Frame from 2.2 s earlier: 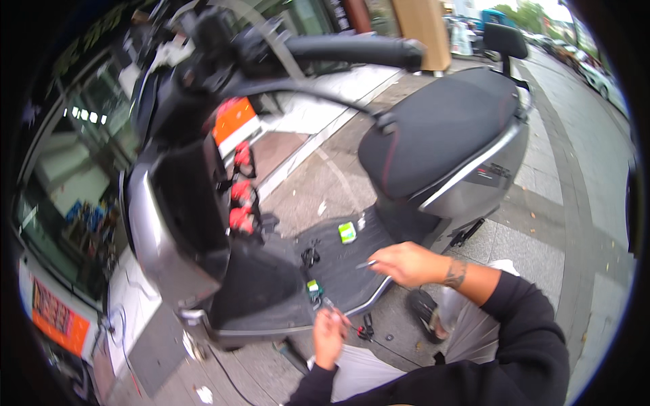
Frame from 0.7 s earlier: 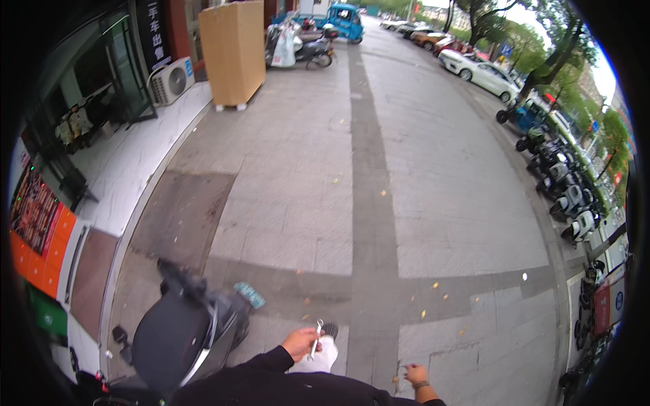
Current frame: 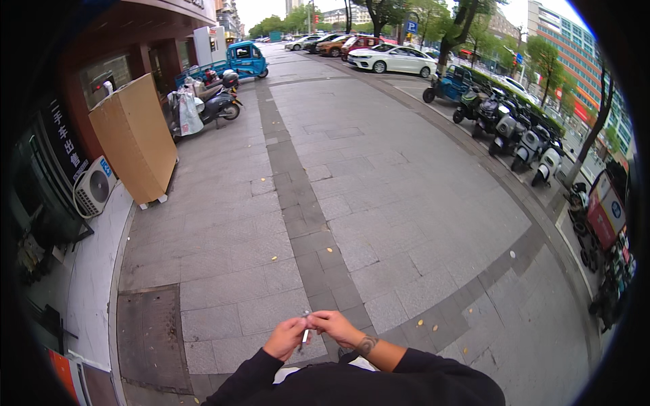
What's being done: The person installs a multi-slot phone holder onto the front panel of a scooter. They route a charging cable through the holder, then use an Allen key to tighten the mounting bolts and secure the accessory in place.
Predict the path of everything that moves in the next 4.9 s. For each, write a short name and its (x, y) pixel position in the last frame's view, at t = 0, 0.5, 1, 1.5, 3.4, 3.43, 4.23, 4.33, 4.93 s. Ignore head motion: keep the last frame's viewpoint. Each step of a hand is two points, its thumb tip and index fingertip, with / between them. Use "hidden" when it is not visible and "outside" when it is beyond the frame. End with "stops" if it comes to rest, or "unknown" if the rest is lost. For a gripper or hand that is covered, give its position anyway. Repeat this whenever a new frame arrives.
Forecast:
silver combination wrench: (305, 333) (175, 325) (111, 309) (89, 371) hidden hidden hidden hidden hidden
left hand: (302, 322)/(311, 326) (168, 318)/(174, 318) (106, 309)/(112, 308) (87, 372)/(87, 369) unknown
right hand: (309, 319)/(303, 323) (167, 312)/(169, 317) (108, 303)/(111, 313) (87, 365)/(90, 368) unknown

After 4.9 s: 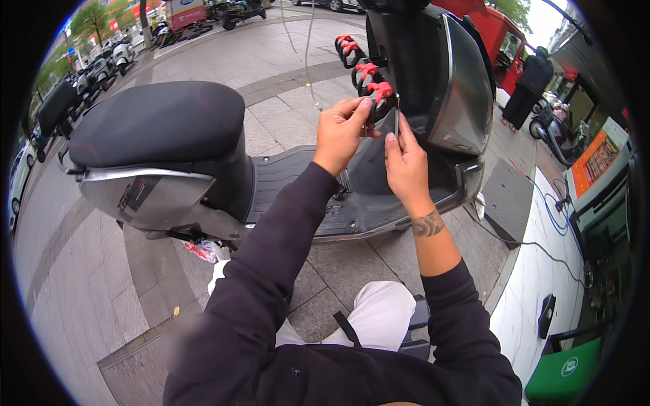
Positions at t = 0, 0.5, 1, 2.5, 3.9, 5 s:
silver L-shaped Allen key: (356, 115) (367, 129) (374, 125) (366, 115) (367, 114) (357, 110)
left hand: (367, 101)/(376, 101) (370, 100)/(377, 110) (372, 102)/(379, 112) (375, 131)/(369, 124) (367, 133)/(363, 95) (355, 119)/(356, 117)
right hand: (388, 135)/(397, 112) (388, 137)/(395, 116) (397, 133)/(405, 108) (396, 127)/(395, 113) (396, 126)/(394, 119) (396, 121)/(398, 113)

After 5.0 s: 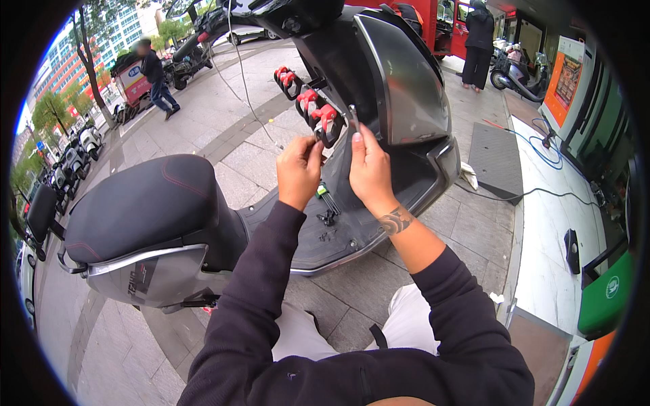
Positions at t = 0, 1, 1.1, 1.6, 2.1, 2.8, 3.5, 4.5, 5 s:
silver L-shaped Allen key: (316, 137) (305, 120) (308, 122) (313, 123) (314, 124) (315, 119) (316, 122) (309, 119) (305, 118)
left hand: (317, 146)/(316, 144) (309, 130)/(313, 131) (314, 131)/(317, 132) (318, 131)/(323, 135) (320, 130)/(323, 138) (325, 135)/(321, 139) (328, 137)/(315, 115) (313, 126)/(300, 95) (313, 124)/(307, 114)
right hand: (354, 135)/(354, 125) (339, 132)/(334, 123) (340, 132)/(336, 125) (343, 134)/(336, 125) (344, 135)/(337, 124) (341, 135)/(343, 137) (345, 136)/(343, 129) (339, 132)/(339, 126) (344, 135)/(344, 132)

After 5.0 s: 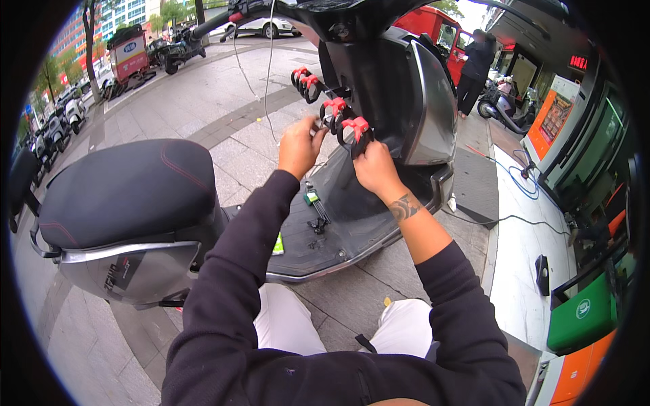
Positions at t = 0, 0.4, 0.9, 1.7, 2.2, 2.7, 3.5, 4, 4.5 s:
silver L-shaped Allen key: (318, 124) (316, 124) (293, 122) (338, 114) (343, 114) (343, 117) (342, 112) stops
left hand: (325, 131)/(320, 120) (322, 134)/(322, 133) (299, 132)/(307, 137) (340, 127)/(345, 133) (344, 128)/(347, 124) (344, 129)/(346, 126) (338, 127)/(335, 127) (340, 127)/(336, 124) (334, 127)/(337, 114)
right hand: (356, 147)/(355, 144) (345, 139)/(352, 118) (330, 138)/(337, 110) (354, 131)/(354, 128) (361, 130)/(359, 128) (360, 131)/(358, 129) (362, 136)/(363, 138) (364, 138)/(363, 132) (349, 136)/(349, 129)

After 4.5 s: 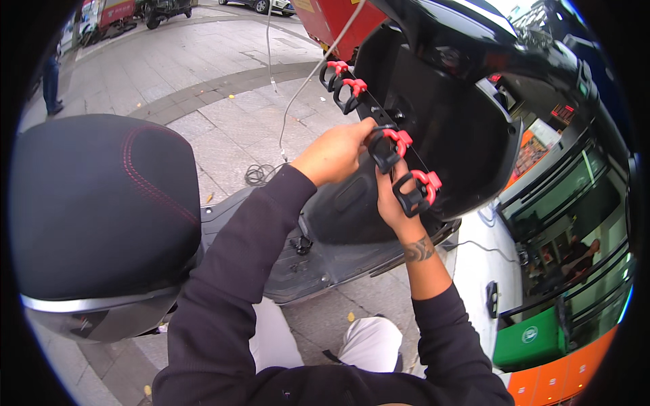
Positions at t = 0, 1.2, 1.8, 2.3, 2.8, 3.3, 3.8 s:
silver combination wrench: hidden hidden hidden hidden hidden (378, 189) (525, 163)
silver L-shaped Allen key: (378, 128) hidden hidden hidden hidden (316, 110) (308, 142)
left hand: (361, 149)/(370, 135) (347, 135)/(349, 121) (348, 135)/(352, 121) (348, 135)/(355, 119) (350, 136)/(351, 123) (327, 131)/(322, 127) (321, 159)/(323, 153)
right hand: (378, 165)/(377, 155) (364, 162)/(366, 149) (372, 158)/(370, 151) (377, 161)/(375, 158) (376, 161)/(376, 148) (378, 195)/(375, 186) (521, 163)/(521, 144)

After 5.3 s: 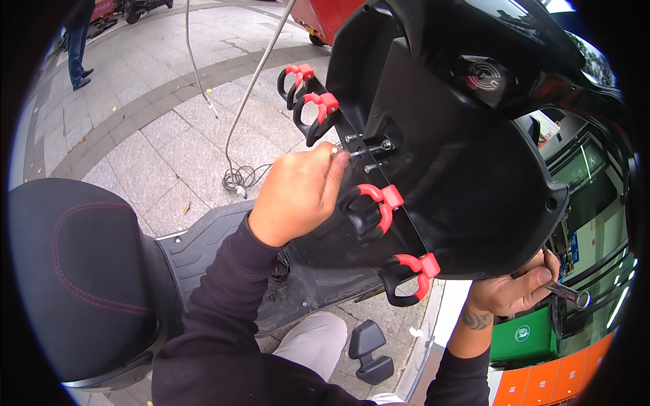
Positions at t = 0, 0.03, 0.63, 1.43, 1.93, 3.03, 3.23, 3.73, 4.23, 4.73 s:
silver combination wrench: (561, 290) (561, 291) (561, 288) (541, 251) (425, 250) (372, 177) (365, 188) (350, 204) (340, 187) (332, 184)
left hand: (348, 159)/(333, 166) (349, 159)/(334, 166) (352, 160)/(335, 163) (330, 120)/(354, 154) (327, 137)/(352, 148) (352, 150)/(380, 158) (368, 163)/(381, 159) (370, 181)/(376, 160) (357, 187)/(362, 156) (354, 199)/(355, 156)
right hand: (547, 272)/(546, 245) (547, 272)/(546, 244) (543, 268)/(546, 242) (529, 245)/(527, 225) (443, 288)/(463, 253) (384, 181)/(395, 223) (364, 202)/(371, 232) (349, 229)/(330, 230) (341, 217)/(322, 208) (328, 214)/(312, 208)

